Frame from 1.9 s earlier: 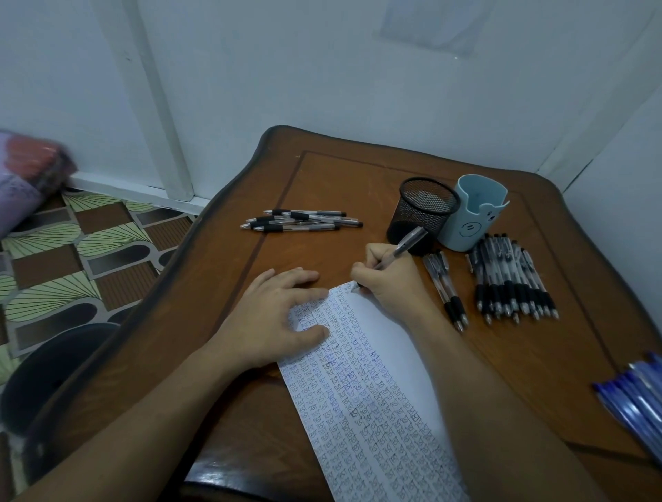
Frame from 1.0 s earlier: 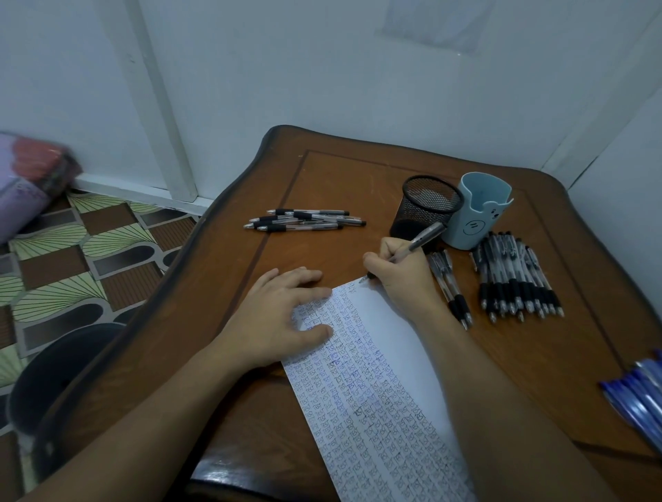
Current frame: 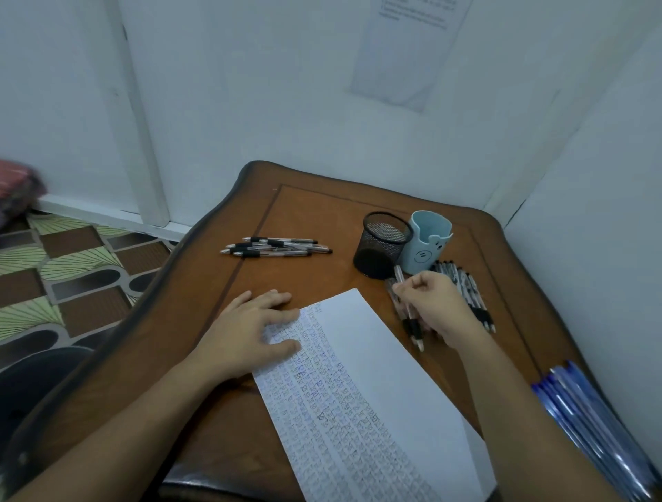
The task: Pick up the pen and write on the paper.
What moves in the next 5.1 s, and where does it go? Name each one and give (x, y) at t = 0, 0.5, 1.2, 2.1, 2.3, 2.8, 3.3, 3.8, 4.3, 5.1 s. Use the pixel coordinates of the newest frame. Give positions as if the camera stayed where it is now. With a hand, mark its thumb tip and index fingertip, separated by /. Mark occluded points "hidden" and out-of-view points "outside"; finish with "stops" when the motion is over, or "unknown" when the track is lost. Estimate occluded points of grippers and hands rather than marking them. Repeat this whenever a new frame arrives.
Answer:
clear pen with black grip: (295, 246) (295, 246) (333, 266) (369, 278) (358, 280) stops
right hand: (395, 282)/(399, 292) (343, 266)/(334, 262) (346, 235)/(345, 238) (351, 257)/(351, 277) (331, 266)/(329, 279) (319, 292)/(341, 299) (321, 292)/(344, 297) stops

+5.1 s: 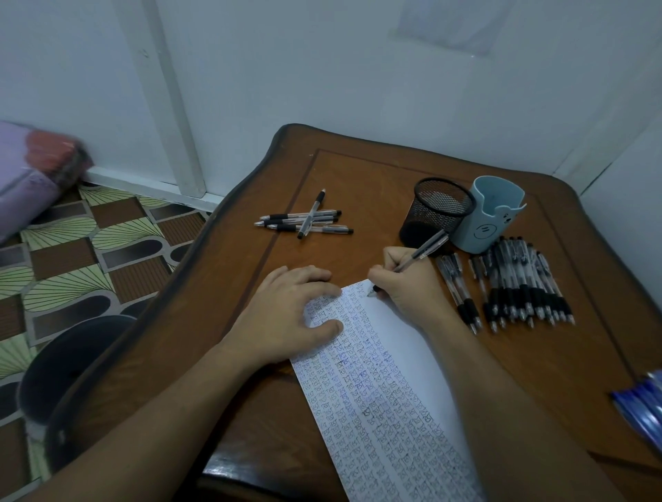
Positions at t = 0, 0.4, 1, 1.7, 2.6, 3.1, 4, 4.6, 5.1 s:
clear pen with black grip: (410, 262) (413, 260) (444, 252) hidden hidden hidden hidden hidden hidden
clear pen with black grip: (310, 229) (310, 229) (310, 229) (310, 229) (380, 234) (423, 258) (408, 262) (400, 263) (406, 261)
right hand: (368, 272)/(395, 278) (371, 266)/(396, 275) (442, 214)/(411, 233) (461, 254)/(470, 257) (402, 197)/(403, 195) (421, 192)/(413, 207) (353, 266)/(382, 275) (357, 274)/(381, 280) (362, 270)/(388, 277)

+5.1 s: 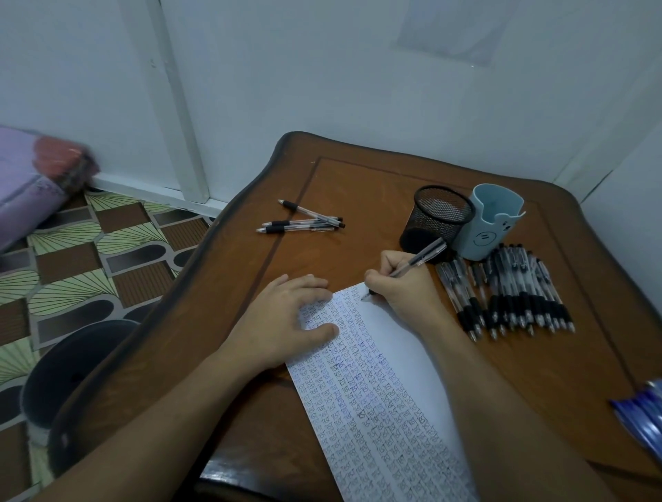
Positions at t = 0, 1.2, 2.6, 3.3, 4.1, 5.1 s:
clear pen with black grip: (405, 268) (404, 269) (468, 276) hidden hidden hidden
clear pen with black grip: (311, 213) (311, 213) (311, 213) (311, 213) (378, 208) (409, 277)
right hand: (362, 277)/(388, 284) (364, 279)/(390, 283) (454, 260)/(455, 281) (367, 243)/(359, 239) (405, 172)/(397, 168) (364, 268)/(371, 278)

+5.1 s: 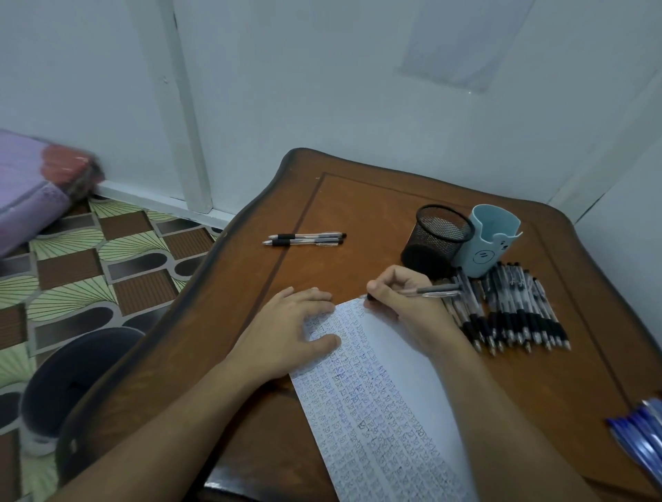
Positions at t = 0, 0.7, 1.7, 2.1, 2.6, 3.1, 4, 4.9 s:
clear pen with black grip: (412, 293) (406, 290) (409, 288) (407, 290) (409, 289) (425, 284) (443, 308) hidden
right hand: (368, 283)/(374, 293) (364, 296)/(387, 308) (368, 293)/(393, 304) (368, 294)/(391, 304) (371, 294)/(396, 304) (382, 284)/(400, 296) (429, 273)/(417, 281) (455, 274)/(459, 268)

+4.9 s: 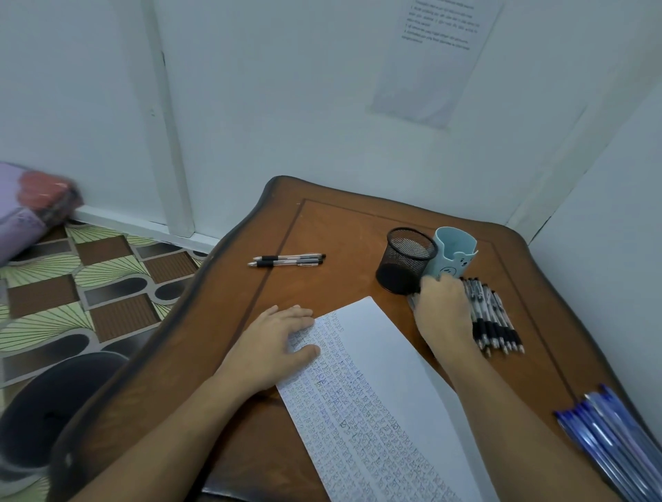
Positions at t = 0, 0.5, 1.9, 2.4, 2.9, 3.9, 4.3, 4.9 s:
clear pen with black grip: (286, 263) (286, 263) (376, 288) (391, 305) (379, 306) stops
right hand: (422, 288)/(425, 282) (315, 263)/(306, 255) (398, 257)/(358, 280) (341, 306)/(363, 312) (344, 312)/(367, 319) (344, 315)/(369, 318) (346, 314)/(373, 316) (349, 314)/(373, 318)

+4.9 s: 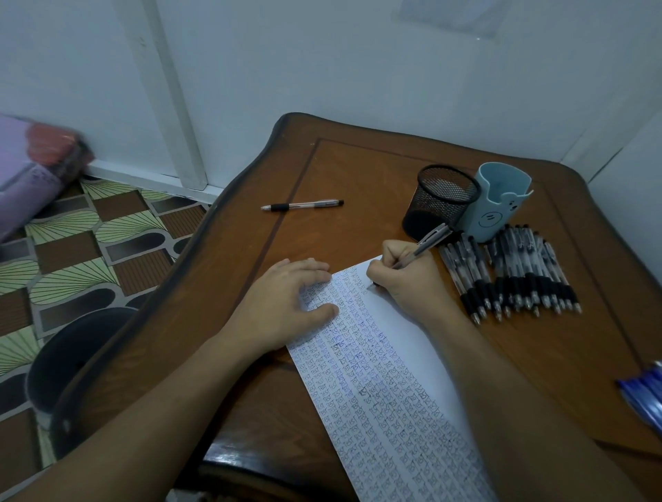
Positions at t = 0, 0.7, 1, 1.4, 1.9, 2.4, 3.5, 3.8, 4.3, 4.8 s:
clear pen with black grip: (411, 256) (413, 255) (414, 254) (411, 255) (433, 245) (421, 259) hidden hidden hidden hidden
clear pen with black grip: (302, 206) (302, 206) (302, 206) (302, 206) (302, 206) (302, 206) (302, 206) (302, 207) (377, 221) (427, 247)
right hand: (371, 268)/(400, 273) (372, 267)/(399, 272) (371, 268)/(404, 269) (371, 268)/(402, 270) (388, 235)/(397, 257) (409, 229)/(404, 238) (355, 221)/(347, 200) (332, 211)/(333, 207) (396, 182)/(390, 177) (443, 196)/(399, 224)

